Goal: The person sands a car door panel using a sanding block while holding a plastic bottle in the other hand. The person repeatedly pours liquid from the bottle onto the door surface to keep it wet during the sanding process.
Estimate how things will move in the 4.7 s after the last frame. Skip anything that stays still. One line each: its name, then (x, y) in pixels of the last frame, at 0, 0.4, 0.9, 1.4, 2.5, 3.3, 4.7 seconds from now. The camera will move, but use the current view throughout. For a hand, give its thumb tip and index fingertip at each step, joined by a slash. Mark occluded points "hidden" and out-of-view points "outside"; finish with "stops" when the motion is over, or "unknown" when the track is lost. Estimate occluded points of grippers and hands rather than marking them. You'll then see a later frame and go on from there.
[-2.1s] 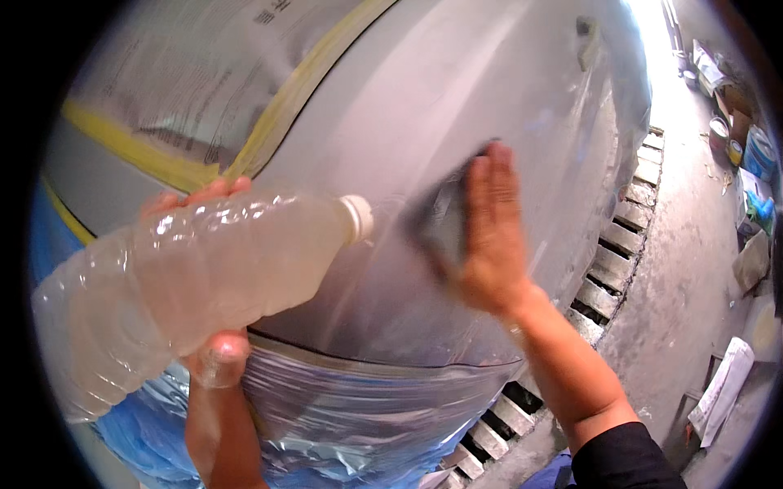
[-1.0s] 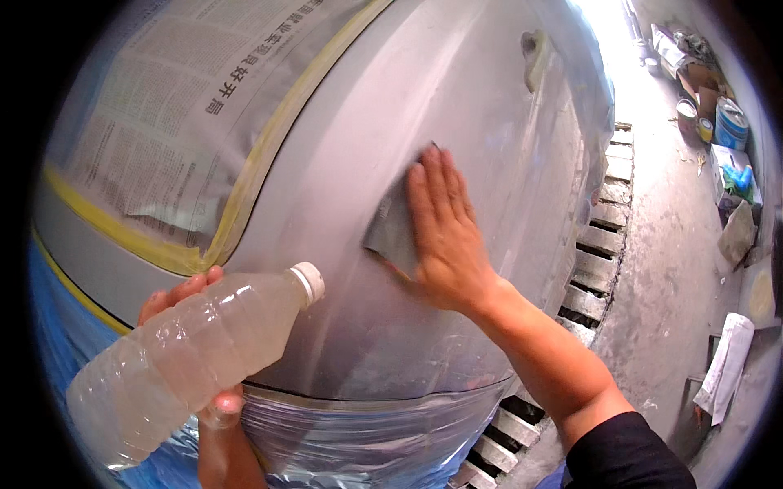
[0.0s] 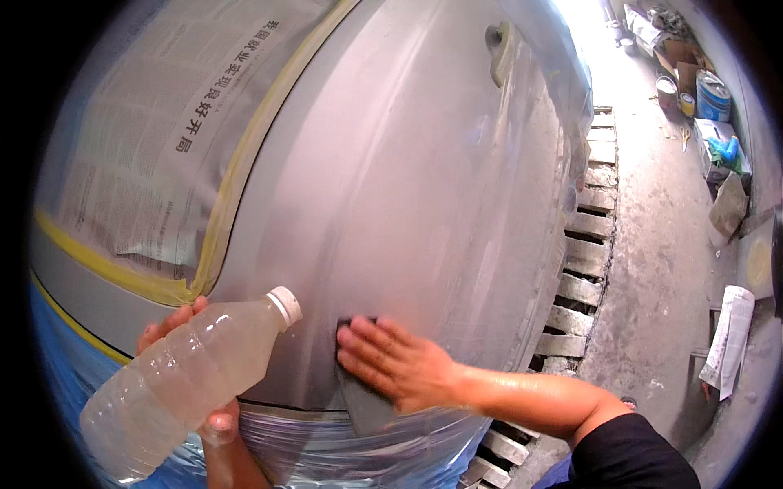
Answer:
clear plastic bottle with white cap: (184, 377) (184, 375) (186, 369) (197, 365) (194, 365) (197, 368) (179, 335)
sanding block wrapped in gray sandpaper: (367, 377) (373, 363) (378, 235) (406, 206) (429, 232) (431, 234) (351, 340)
left hand: (222, 427)/(148, 315) (223, 421)/(146, 320) (225, 421)/(143, 317) (230, 424)/(148, 317) (234, 420)/(149, 317) (237, 425)/(147, 322) (222, 387)/(158, 321)
right hand: (380, 377)/(342, 335) (381, 380)/(352, 330) (366, 260)/(392, 180) (379, 228)/(429, 159) (404, 243)/(456, 191) (414, 254)/(454, 194) (355, 360)/(341, 297)

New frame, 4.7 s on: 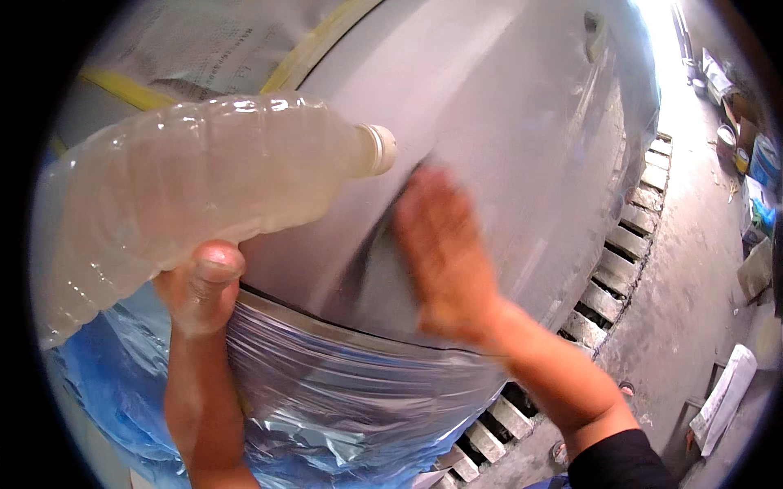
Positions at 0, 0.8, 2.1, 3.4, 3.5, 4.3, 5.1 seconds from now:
clear plastic bottle with white cap: (190, 183) (188, 205) (157, 230) (269, 55) (275, 52) (302, 7) (303, 19)
sanding block wrapped in gray sandpaper: (398, 254) (407, 208) (422, 187) (462, 172) (468, 143) (481, 154) (495, 159)
left hand: (221, 258)/(169, 171) (223, 278)/(170, 136) (153, 273)/(155, 206) (325, 77)/(276, 44) (331, 73)/(280, 40) (371, 28)/outside (346, 40)/(291, 6)
right hand: (392, 282)/(402, 198) (417, 234)/(422, 145) (414, 203)/(436, 126) (471, 176)/(479, 102) (480, 152)/(490, 80) (489, 162)/(504, 94) (487, 160)/(525, 108)

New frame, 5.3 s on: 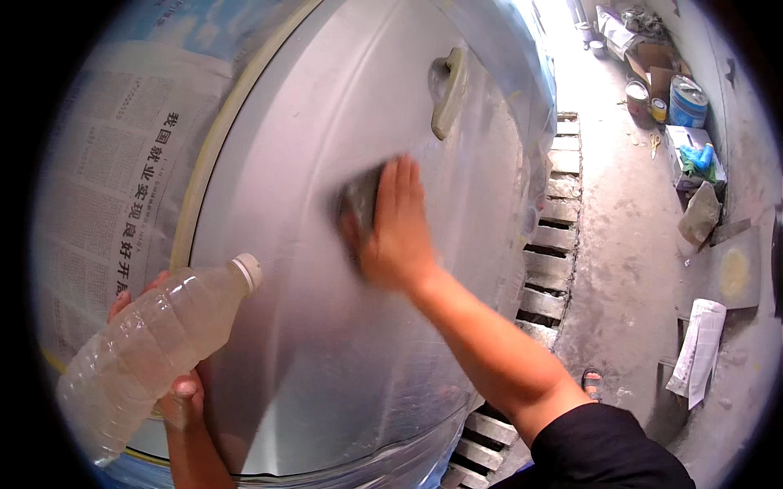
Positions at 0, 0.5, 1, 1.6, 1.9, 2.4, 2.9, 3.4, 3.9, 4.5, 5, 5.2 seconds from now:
sanding block wrapped in gray sandpaper: (372, 205) (349, 318) (348, 310) (366, 175) (336, 246) (326, 199) (319, 292) (319, 369) (311, 303) (303, 348) (340, 383) (341, 212)
left hand: (190, 393)/(123, 297) (194, 415)/(123, 299) (192, 408)/(118, 300) (197, 404)/(122, 295) (196, 394)/(122, 296) (200, 424)/(127, 288) (192, 388)/(110, 295) (207, 409)/(116, 302) (228, 392)/(131, 296) (215, 400)/(123, 298) (192, 403)/(127, 302) (201, 397)/(126, 290)
right hand: (338, 241)/(388, 180) (334, 320)/(372, 248) (329, 310)/(368, 239) (337, 222)/(380, 157) (324, 272)/(354, 191) (312, 248)/(344, 162) (319, 320)/(316, 252) (317, 374)/(300, 306) (311, 316)/(304, 237) (316, 363)/(302, 299) (328, 389)/(319, 328) (322, 261)/(358, 182)

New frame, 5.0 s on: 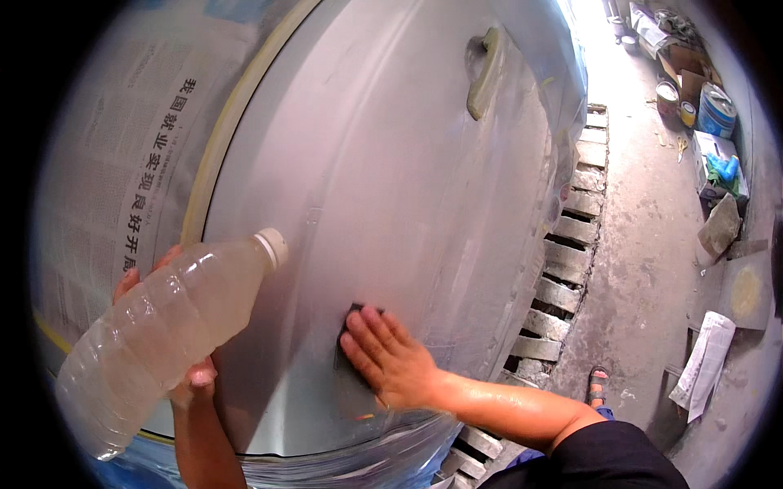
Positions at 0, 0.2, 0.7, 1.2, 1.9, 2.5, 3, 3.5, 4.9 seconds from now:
clear plastic bottle with white cap: (161, 330) (174, 316) (168, 321) (163, 325) (163, 322) (162, 324) (169, 320) (164, 314) (184, 116)
sanding block wrapped in gray sandpaper: (361, 362) (379, 183) (363, 289) (382, 343) (341, 360) (361, 337) (385, 186) (415, 103) (361, 262)
right hand: (347, 367)/(345, 303) (354, 233)/(399, 153) (357, 292)/(386, 220) (369, 346)/(374, 285) (342, 385)/(328, 331) (344, 355)/(352, 283) (356, 221)/(404, 140) (379, 153)/(426, 94) (350, 273)/(355, 194)

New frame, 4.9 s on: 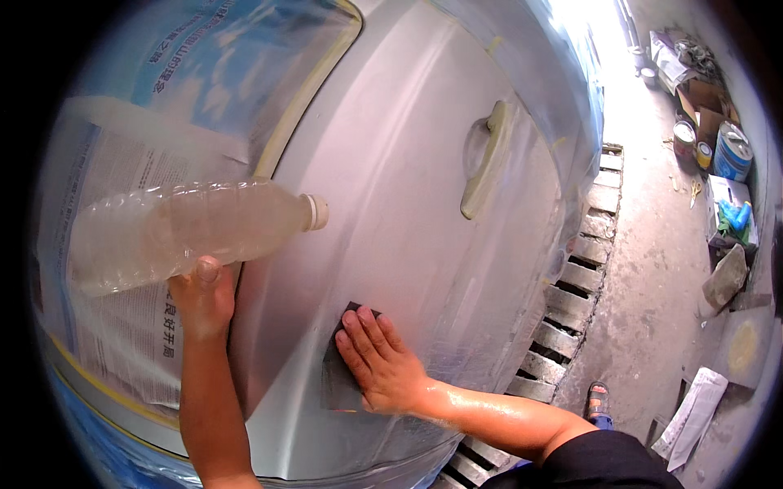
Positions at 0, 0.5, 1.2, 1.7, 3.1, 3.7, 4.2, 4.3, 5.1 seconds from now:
sanding block wrapped in gray sandpaper: (350, 359) (368, 253) (389, 320) (392, 260) (396, 247) (403, 218) (392, 177) (370, 268) (361, 228)
left hand: (204, 264)/(177, 214) (199, 269)/(176, 218) stops
right hand: (342, 363)/(345, 306) (360, 277)/(377, 213) (364, 332)/(395, 268) (372, 261)/(426, 215) (371, 247)/(430, 202) (392, 236)/(430, 182) (382, 232)/(413, 165) (370, 301)/(387, 236) (357, 278)/(370, 212)

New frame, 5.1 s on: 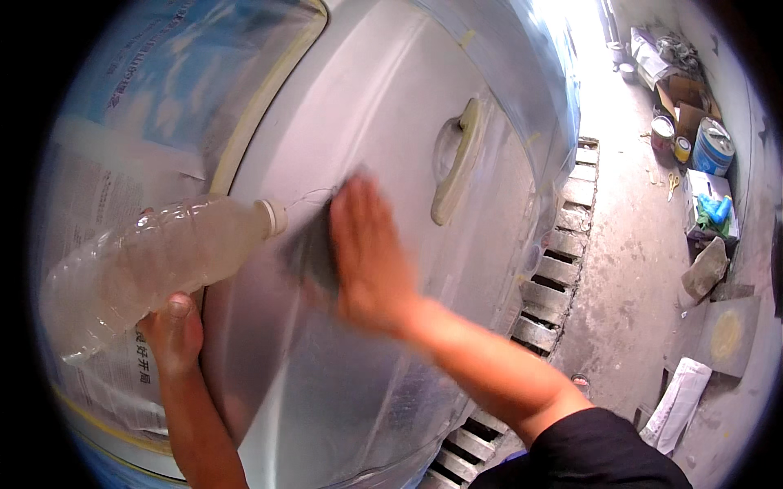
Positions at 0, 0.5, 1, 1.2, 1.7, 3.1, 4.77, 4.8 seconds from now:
clear plastic bottle with white cap: (153, 265) (151, 272) (153, 275) (155, 274) (159, 277) (224, 79) (228, 71) (228, 71)
sanding block wrapped in gray sandpaper: (324, 242) (340, 325) (357, 312) (367, 154) (375, 177) (376, 166) (402, 60) (403, 52)
left hand: (176, 298)/(139, 243) (175, 304)/(133, 244) (170, 311)/(139, 247) (169, 311)/(141, 240) (169, 316)/(139, 250) (244, 89)/(212, 71) stops
right hand: (323, 294)/(332, 224) (344, 317)/(345, 256) (360, 323)/(360, 258) (343, 193)/(395, 135) (344, 208)/(398, 152) (384, 183)/(401, 115) (378, 96)/(415, 48) (380, 88)/(418, 42)

